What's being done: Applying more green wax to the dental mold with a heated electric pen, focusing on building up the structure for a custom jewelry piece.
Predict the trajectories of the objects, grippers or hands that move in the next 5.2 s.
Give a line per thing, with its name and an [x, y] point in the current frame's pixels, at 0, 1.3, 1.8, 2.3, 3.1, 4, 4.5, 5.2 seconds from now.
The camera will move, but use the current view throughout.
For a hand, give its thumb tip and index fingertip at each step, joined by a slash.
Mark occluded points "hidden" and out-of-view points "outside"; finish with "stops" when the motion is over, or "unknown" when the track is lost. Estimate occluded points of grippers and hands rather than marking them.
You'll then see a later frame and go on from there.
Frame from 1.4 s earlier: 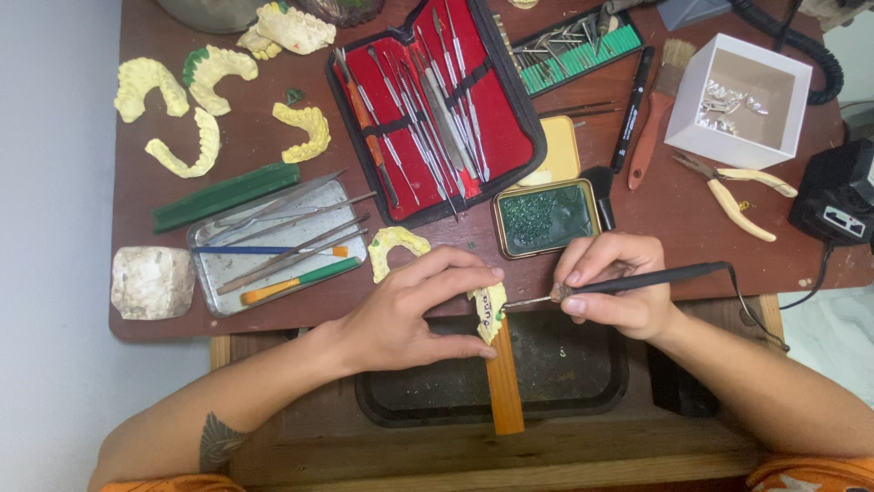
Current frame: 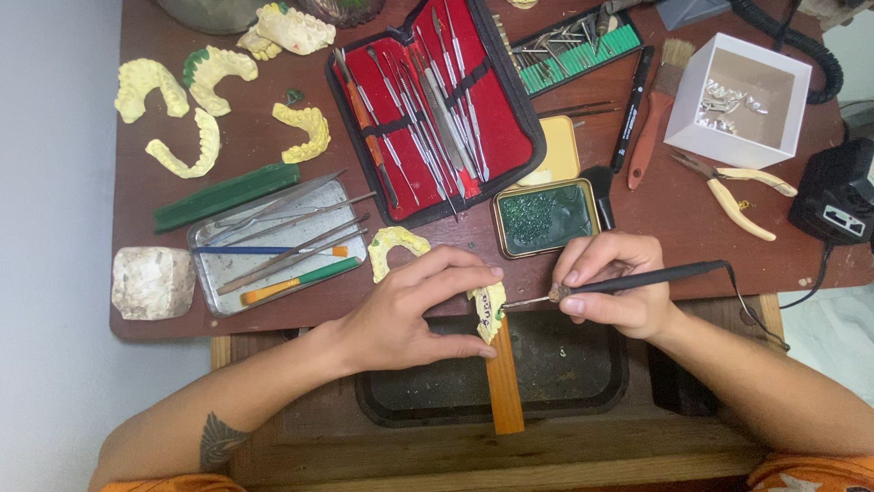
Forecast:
yellow dental mold with green wax and black lettering: [490, 310] [490, 310] [486, 305] [481, 297] [525, 295] stops
black corded electric wax pen: [621, 283] [623, 282] [648, 270] [679, 235] [675, 245] stops
left hand: [492, 353]/[499, 278] [493, 351]/[500, 278] [493, 349]/[501, 275] [487, 344]/[486, 257] [521, 308]/[544, 263] [502, 289]/[528, 270] stops
right hand: [562, 304]/[572, 283] [567, 302]/[576, 285] [603, 284]/[612, 264] [602, 232]/[620, 219] [600, 212]/[617, 212] stops

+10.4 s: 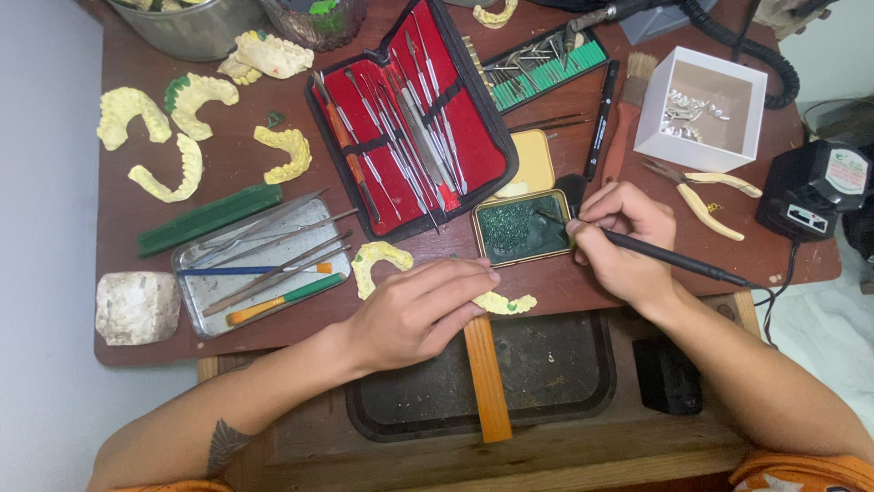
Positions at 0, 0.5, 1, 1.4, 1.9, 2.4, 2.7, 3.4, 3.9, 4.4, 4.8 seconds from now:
black corded electric wax pen: [643, 249] [643, 248] [643, 248] [644, 248] [642, 248] [642, 248] [643, 248] [642, 247] [642, 247] [666, 278] [622, 279]
right hand: [571, 217]/[583, 223] [572, 217]/[583, 225] [568, 216]/[583, 223] [571, 217]/[583, 223] [569, 216]/[582, 222] [571, 216]/[583, 222] [570, 216]/[582, 222] [570, 217]/[582, 223] [571, 216]/[582, 221] [596, 269]/[613, 255] [569, 299]/[577, 279]

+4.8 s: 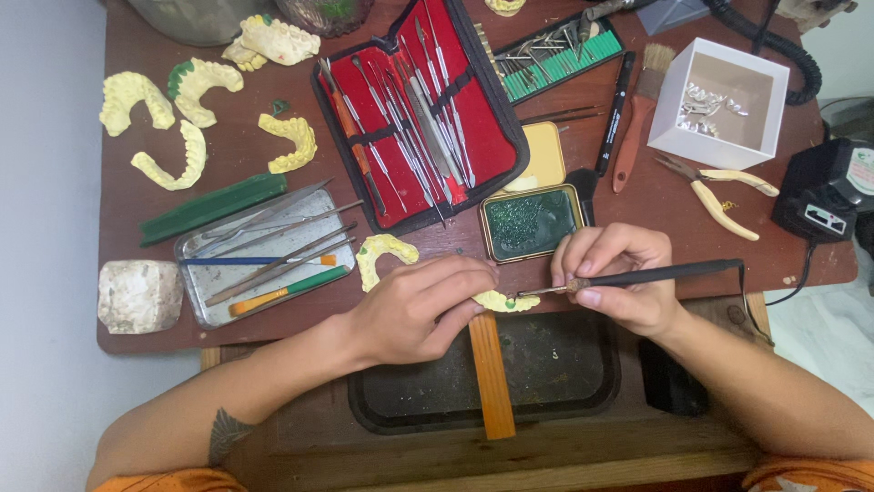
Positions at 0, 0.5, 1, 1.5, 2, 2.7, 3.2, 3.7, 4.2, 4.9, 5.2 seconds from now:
left hand: [481, 298]/[501, 284] [478, 300]/[501, 290] [478, 300]/[504, 289] [488, 320]/[501, 304] stops

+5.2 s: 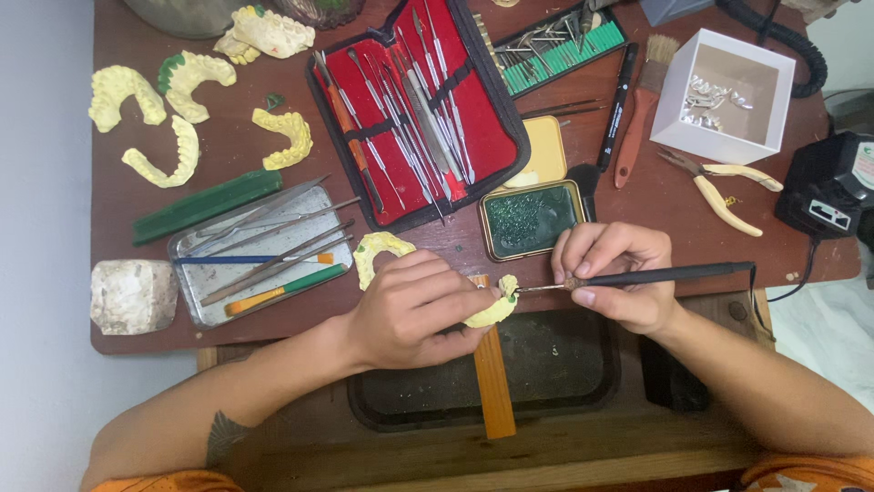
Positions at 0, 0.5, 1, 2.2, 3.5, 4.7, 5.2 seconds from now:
yellow dental mold with green wax and black lettering: [497, 307] [497, 308] [498, 307] [499, 306] [490, 286] [492, 296] [492, 297]
black corded electric wax pen: [636, 277] [637, 276] [637, 276] [638, 273] [657, 251] stops
left hand: [489, 315]/[501, 300] [488, 317]/[500, 301] [489, 316]/[501, 301] [488, 318]/[499, 300] [500, 328]/[500, 244] [499, 336]/[510, 263] [496, 332]/[512, 268]
right hand: [572, 296]/[584, 278] [573, 296]/[583, 276] [574, 299]/[584, 278] [579, 295]/[587, 274] [578, 226]/[593, 228] stops

